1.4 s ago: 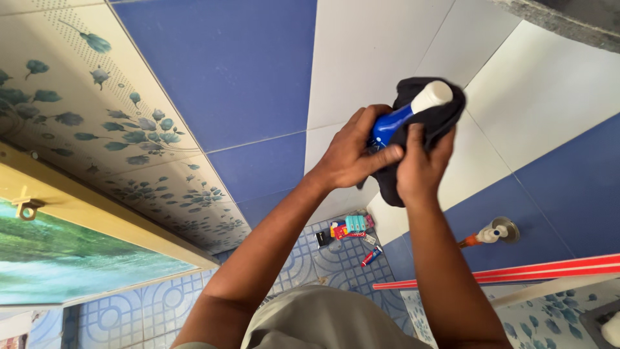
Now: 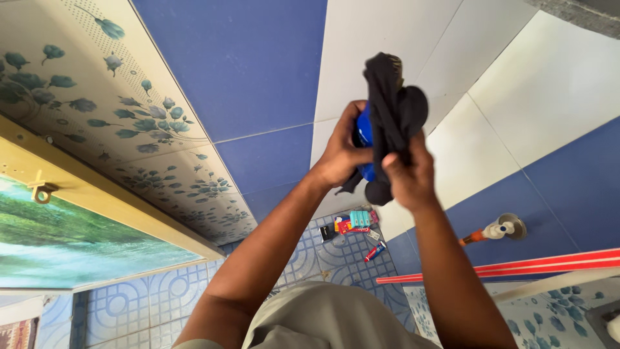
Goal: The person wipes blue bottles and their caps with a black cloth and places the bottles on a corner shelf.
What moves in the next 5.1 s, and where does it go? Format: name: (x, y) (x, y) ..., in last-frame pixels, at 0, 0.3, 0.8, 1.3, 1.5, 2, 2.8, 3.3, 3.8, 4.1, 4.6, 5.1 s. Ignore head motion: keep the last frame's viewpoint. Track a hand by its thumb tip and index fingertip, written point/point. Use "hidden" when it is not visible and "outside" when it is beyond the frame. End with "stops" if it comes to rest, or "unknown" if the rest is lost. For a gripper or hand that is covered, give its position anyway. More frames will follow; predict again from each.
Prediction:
blue bottle with white cap: (365, 134) (370, 147) (387, 153) (370, 142) (362, 114) (377, 100) (353, 103) (364, 104) (402, 125) (396, 140) (386, 164) (357, 174)
black cloth with yellow print: (392, 116) (397, 118) (464, 114) (428, 122) (378, 141) (385, 138) (373, 175) (383, 171) (405, 142) (459, 109) (417, 136) (370, 119)
left hand: (384, 157)/(377, 111) (370, 152)/(380, 115) (375, 168)/(398, 130) (354, 143)/(386, 119) (349, 118)/(374, 91) (369, 105)/(385, 109) (338, 86)/(342, 64) (384, 117)/(365, 74) (393, 158)/(400, 103) (389, 166)/(396, 109) (386, 175)/(397, 135) (373, 148)/(365, 97)
right hand: (387, 150)/(403, 112) (406, 135)/(414, 117) (496, 115)/(516, 96) (452, 127)/(439, 100) (374, 164)/(368, 144) (381, 153)/(391, 122) (392, 160)/(418, 137) (421, 142)/(421, 128) (427, 113)/(429, 93) (499, 112)/(523, 87) (457, 119)/(447, 113) (373, 158)/(394, 123)

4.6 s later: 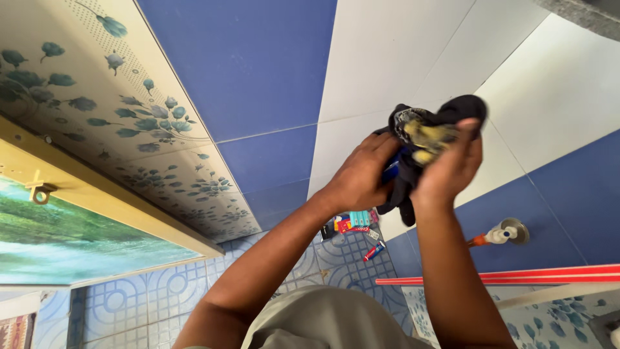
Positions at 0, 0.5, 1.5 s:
blue bottle with white cap: (391, 169) (362, 177) (383, 157)
black cloth with yellow print: (424, 141) (377, 123) (410, 148)
left hand: (392, 180)/(404, 140) (379, 152)/(372, 100) (370, 181)/(396, 142)
right hand: (467, 125)/(455, 119) (379, 163)/(402, 127) (405, 158)/(431, 124)

